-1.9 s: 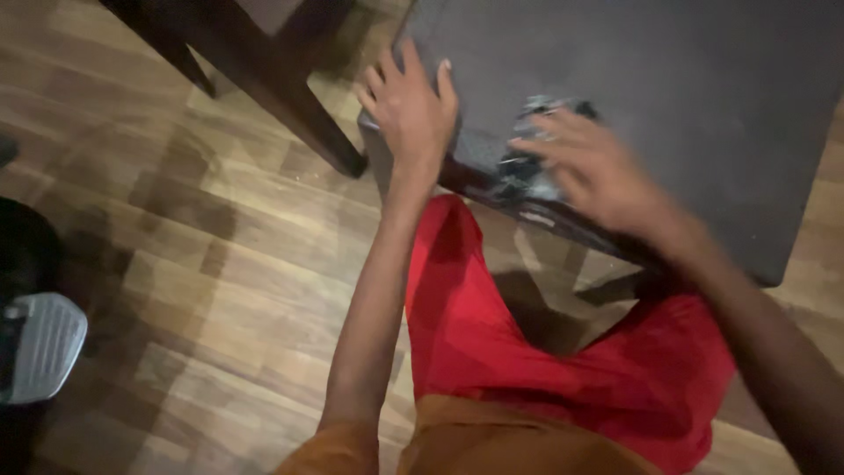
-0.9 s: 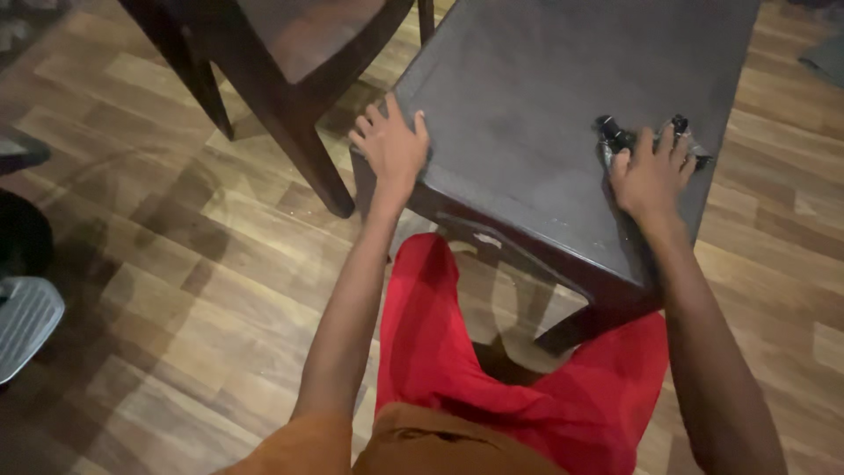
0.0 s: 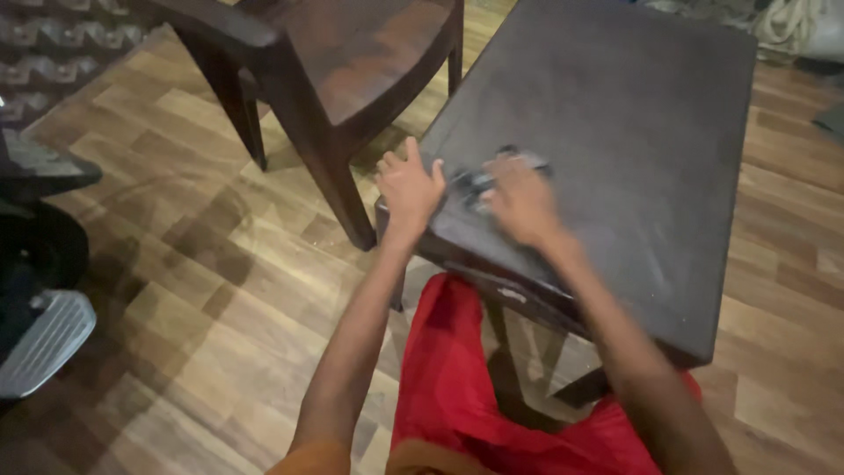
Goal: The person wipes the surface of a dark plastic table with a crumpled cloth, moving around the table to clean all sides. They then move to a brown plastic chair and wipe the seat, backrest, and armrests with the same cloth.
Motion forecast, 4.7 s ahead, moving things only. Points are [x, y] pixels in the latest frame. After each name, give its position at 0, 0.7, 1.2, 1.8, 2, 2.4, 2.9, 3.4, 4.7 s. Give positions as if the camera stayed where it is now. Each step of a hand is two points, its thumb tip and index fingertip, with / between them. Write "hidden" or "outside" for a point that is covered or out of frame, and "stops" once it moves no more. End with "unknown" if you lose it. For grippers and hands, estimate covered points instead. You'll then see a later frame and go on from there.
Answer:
crumpled grey and black patterned cloth: [496, 178] [543, 144] [484, 113] [590, 154] [515, 201] [713, 173] [675, 222] [563, 162] [508, 98]
left hand: [437, 163]/[408, 139] [390, 146]/[392, 147] [383, 141]/[386, 145] [407, 143]/[403, 147] [410, 161]/[405, 133] [439, 159]/[442, 152] [552, 176]/[546, 158] [540, 168]/[531, 132] [424, 157]/[416, 174]
right hand: [490, 196]/[494, 166] [534, 164]/[532, 129] [463, 131]/[458, 120] [569, 171]/[562, 145] [513, 237]/[500, 204] [693, 183]/[699, 177] [664, 239]/[665, 216] [541, 193]/[541, 164] [491, 112]/[492, 92]

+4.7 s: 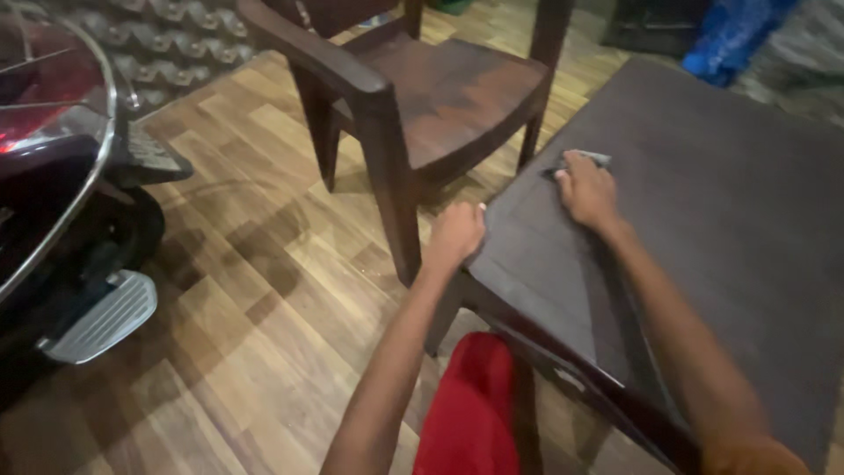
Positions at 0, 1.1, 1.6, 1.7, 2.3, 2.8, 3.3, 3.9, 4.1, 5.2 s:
crumpled grey and black patterned cloth: [580, 164] [472, 208] [474, 250] [473, 248] [477, 253] [592, 339] [730, 314] [731, 325] [748, 267] [521, 215]
left hand: [482, 206]/[471, 221] [457, 180]/[448, 164] [466, 176]/[480, 191] [471, 185]/[478, 194] [484, 202]/[479, 202] [475, 201]/[475, 198] [485, 202]/[481, 200] [484, 199]/[474, 204] [486, 200]/[477, 197] [485, 198]/[482, 191]
right hand: [560, 174]/[564, 155] [465, 244]/[456, 221] [481, 295]/[460, 270] [479, 294]/[455, 261] [478, 303]/[457, 267] [570, 366]/[590, 320] [713, 316]/[749, 283] [722, 334]/[722, 298] [723, 262]/[758, 253] [508, 226]/[523, 198]

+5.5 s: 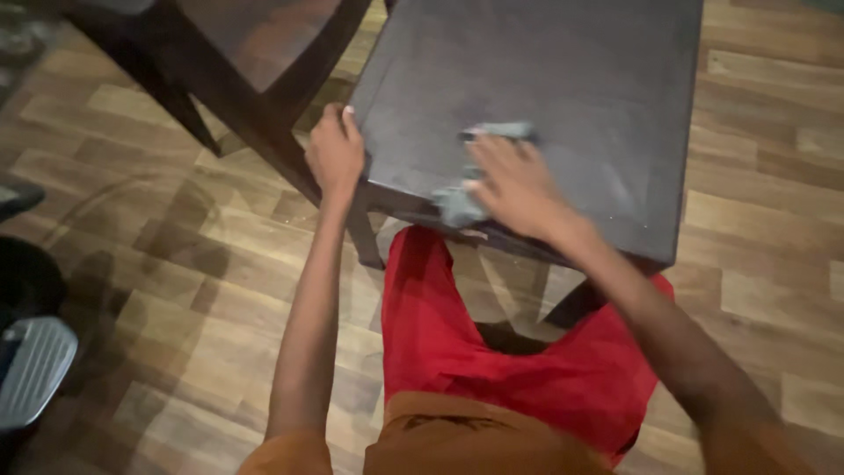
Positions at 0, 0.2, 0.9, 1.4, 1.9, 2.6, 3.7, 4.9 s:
crumpled grey and black patterned cloth: [477, 169] [645, 138] [646, 114] [638, 177] [643, 85] [650, 95] [627, 186] [537, 207]
right hand: [473, 183]/[476, 141] [629, 136]/[649, 98] [642, 112]/[662, 78] [639, 174]/[658, 143] [642, 75]/[655, 72] [653, 102]/[670, 65] [606, 206]/[617, 143] [506, 273]/[507, 186]

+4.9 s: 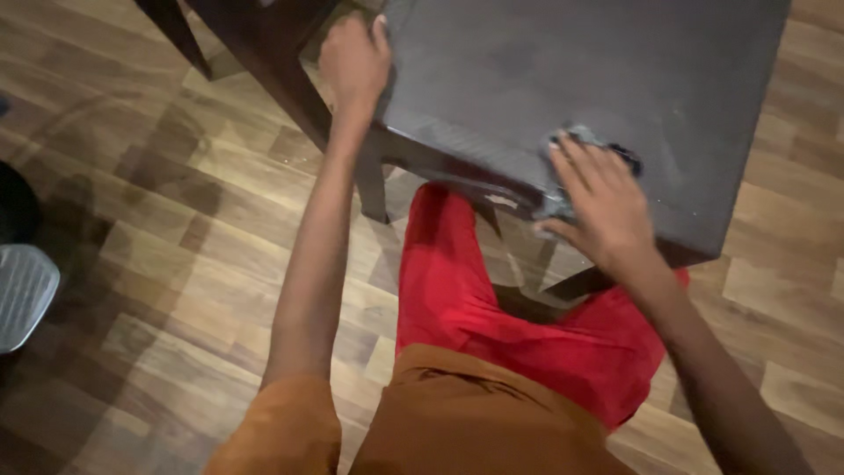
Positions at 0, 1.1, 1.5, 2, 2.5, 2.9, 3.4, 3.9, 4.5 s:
crumpled grey and black patterned cloth: [580, 169] [592, 128] [429, 66] [354, 95] [392, 178] [353, 141] [377, 221] [363, 168] [464, 213]
left hand: [378, 19]/[363, 30] outside [314, 25]/[337, 57] [358, 102]/[378, 92] [351, 122]/[388, 117] [324, 176]/[355, 169] [337, 199]/[363, 199] [357, 212]/[373, 213] [477, 218]/[486, 213]
right hand: [534, 238]/[551, 142] [542, 189]/[580, 100] [383, 119]/[391, 40] [368, 136]/[346, 110] [402, 212]/[384, 194] [352, 179]/[352, 165] [391, 245]/[383, 232] [389, 207]/[361, 187] [463, 218]/[459, 207]

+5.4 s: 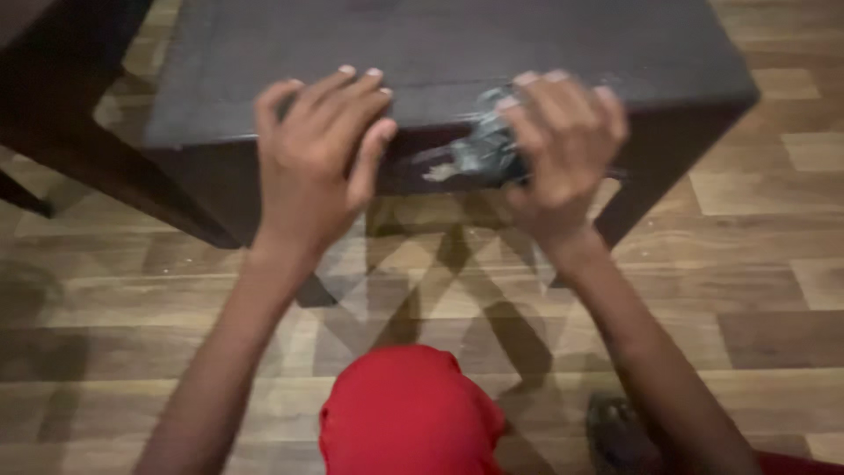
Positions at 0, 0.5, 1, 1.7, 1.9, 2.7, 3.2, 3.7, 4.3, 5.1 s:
crumpled grey and black patterned cloth: [494, 141] [719, 102] [645, 114] outside [637, 46] outside [576, 11] [608, 13] [489, 28] [446, 40]
left hand: [386, 121]/[380, 99] [727, 62]/[720, 32] [657, 12]/[623, 9] [642, 78]/[619, 44] [632, 64]/[606, 42] outside [456, 3]/outside outside outside outside
right hand: [503, 124]/[514, 95] [708, 106]/[734, 65] [626, 107]/[618, 86] [591, 0]/[562, 19] [631, 58]/[598, 44] outside [563, 18]/outside [583, 18]/outside [497, 29]/[445, 3] [466, 46]/[403, 21]

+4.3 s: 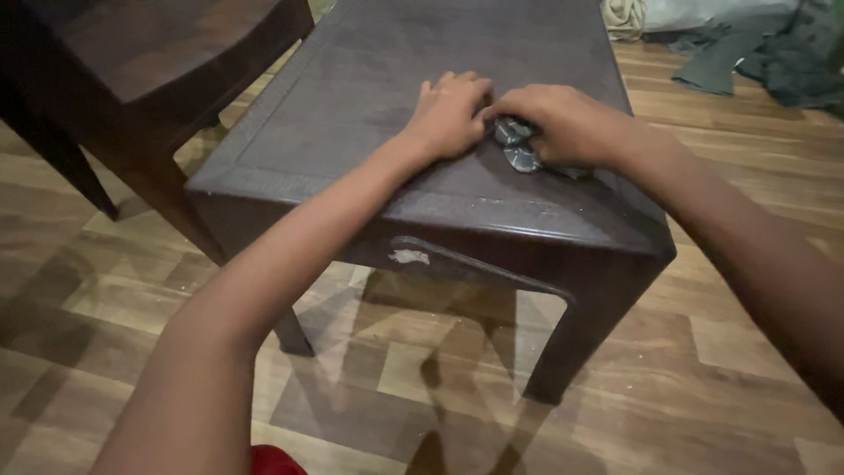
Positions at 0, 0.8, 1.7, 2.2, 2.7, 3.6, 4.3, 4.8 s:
crumpled grey and black patterned cloth: [525, 142] [485, 147] [311, 136] [351, 206] [473, 111] hidden hidden [514, 90]
left hand: [487, 114]/[488, 102] [289, 80]/[264, 88] [287, 113]/[275, 124] [288, 111]/[264, 116] [302, 128]/[279, 111] [276, 108]/[259, 130] [238, 140]/[182, 131] [308, 170]/[287, 143]
right hand: [533, 144]/[487, 119] [503, 154]/[450, 128] [291, 133]/[289, 103] [349, 199]/[327, 168] [461, 105]/[472, 79] [367, 109]/[369, 84] [387, 103]/[385, 75] [476, 82]/[479, 56]

